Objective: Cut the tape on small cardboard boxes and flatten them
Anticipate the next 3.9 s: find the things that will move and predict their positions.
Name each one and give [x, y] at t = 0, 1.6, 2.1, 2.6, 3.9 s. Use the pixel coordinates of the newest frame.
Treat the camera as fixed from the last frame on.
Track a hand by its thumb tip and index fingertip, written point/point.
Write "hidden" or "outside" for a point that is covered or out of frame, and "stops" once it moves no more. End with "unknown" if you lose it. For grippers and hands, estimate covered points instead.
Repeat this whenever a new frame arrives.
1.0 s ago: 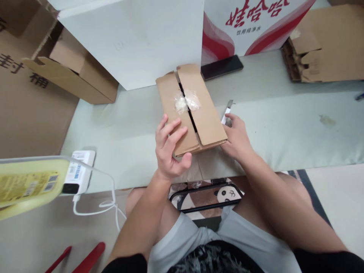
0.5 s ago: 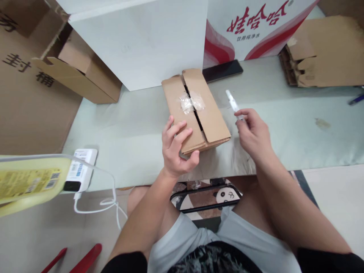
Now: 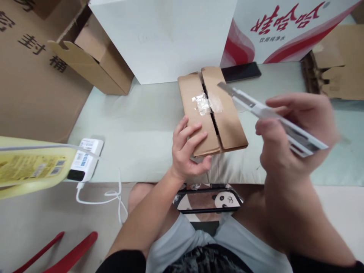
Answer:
small brown cardboard box: [212, 111] [212, 112] [202, 109] [175, 103] [208, 97]
silver utility knife: [273, 119] [288, 166] [247, 118] [228, 120] hidden
left hand: [211, 158]/[207, 135] [211, 159]/[207, 135] [187, 151]/[176, 124] [133, 126]/[142, 111] [185, 127]/[157, 105]
right hand: [257, 122]/[256, 115] [270, 153]/[259, 159] [238, 121]/[237, 116] [224, 133]/[217, 129] [221, 132]/[239, 114]

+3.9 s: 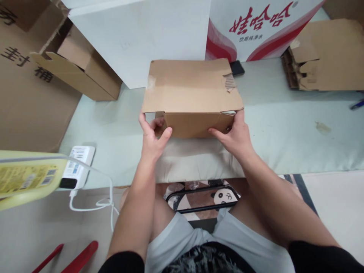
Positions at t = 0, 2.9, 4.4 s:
small brown cardboard box: [192, 97] [194, 150] [182, 97]
right hand: [208, 129]/[224, 111] [218, 124]/[230, 101] [215, 127]/[213, 125]

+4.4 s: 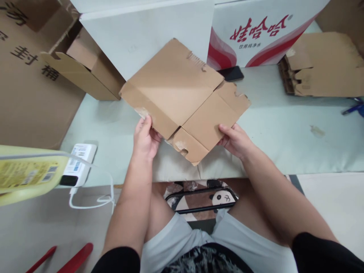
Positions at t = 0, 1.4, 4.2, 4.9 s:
small brown cardboard box: [185, 99] [326, 60] [326, 60] hidden
small brown cardboard box: hidden hidden [189, 128] [164, 111]
left hand: [149, 113]/[152, 115] [163, 116]/[165, 119] [159, 118]/[144, 100] [118, 109]/[128, 105]
right hand: [216, 127]/[214, 125] [314, 92]/[307, 92] [241, 123]/[243, 103] [219, 123]/[206, 118]

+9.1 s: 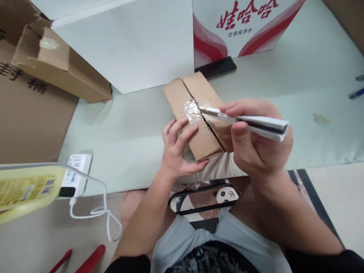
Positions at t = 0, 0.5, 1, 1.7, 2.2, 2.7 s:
silver utility knife: [245, 121] [285, 104] [234, 136] [251, 137] stops
small brown cardboard box: [196, 118] [171, 100] [172, 98] [170, 105] [174, 108] [179, 109]
left hand: [209, 163]/[198, 127] [164, 139]/[145, 110] [160, 132]/[157, 123] [166, 133]/[153, 117] [167, 135]/[157, 131] [171, 147]/[159, 141]
right hand: [233, 124]/[223, 119] [274, 101]/[261, 94] [214, 132]/[211, 125] [200, 130]/[199, 116] [202, 132]/[199, 114] [201, 135]/[205, 113]

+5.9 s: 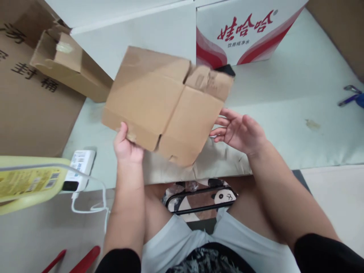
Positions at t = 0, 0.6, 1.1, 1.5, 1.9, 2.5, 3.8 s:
small brown cardboard box: [166, 105] [344, 82] [289, 43] stops
small brown cardboard box: [71, 72] [71, 72] [71, 72] [71, 72] [71, 72] [73, 73] [143, 150]
left hand: [125, 119]/[130, 117] [162, 131]/[168, 133] [158, 130]/[164, 132] [108, 137]/[118, 138] [77, 146]/[83, 148] [76, 146]/[77, 152] [86, 137]/[82, 121]
right hand: [231, 116]/[214, 115] [332, 134]/[334, 133] [308, 80]/[304, 80] [206, 109]/[205, 102] [97, 104]/[89, 101] [82, 83]/[82, 85] [174, 169]/[178, 156]

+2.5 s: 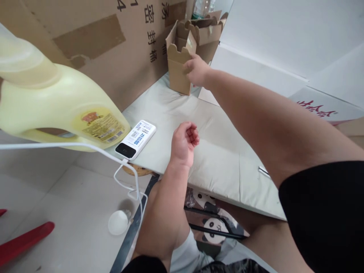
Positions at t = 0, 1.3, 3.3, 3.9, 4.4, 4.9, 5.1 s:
silver utility knife: [264, 172] [264, 172] [264, 172] [266, 168] outside [344, 170] [340, 170]
small brown cardboard box: [181, 59] [249, 155] [270, 137] [260, 136] [284, 155] [277, 153] [277, 153]
left hand: [190, 122]/[193, 127] [229, 125]/[228, 112] [242, 140]/[231, 131] [257, 156]/[256, 146] [283, 186]/[288, 166] [282, 181]/[276, 164] [281, 181]/[278, 164]
right hand: [190, 72]/[185, 72] [280, 185]/[285, 176] [280, 169]/[273, 155] [264, 169]/[260, 161] outside [336, 171]/[336, 173] [333, 171]/[331, 172]

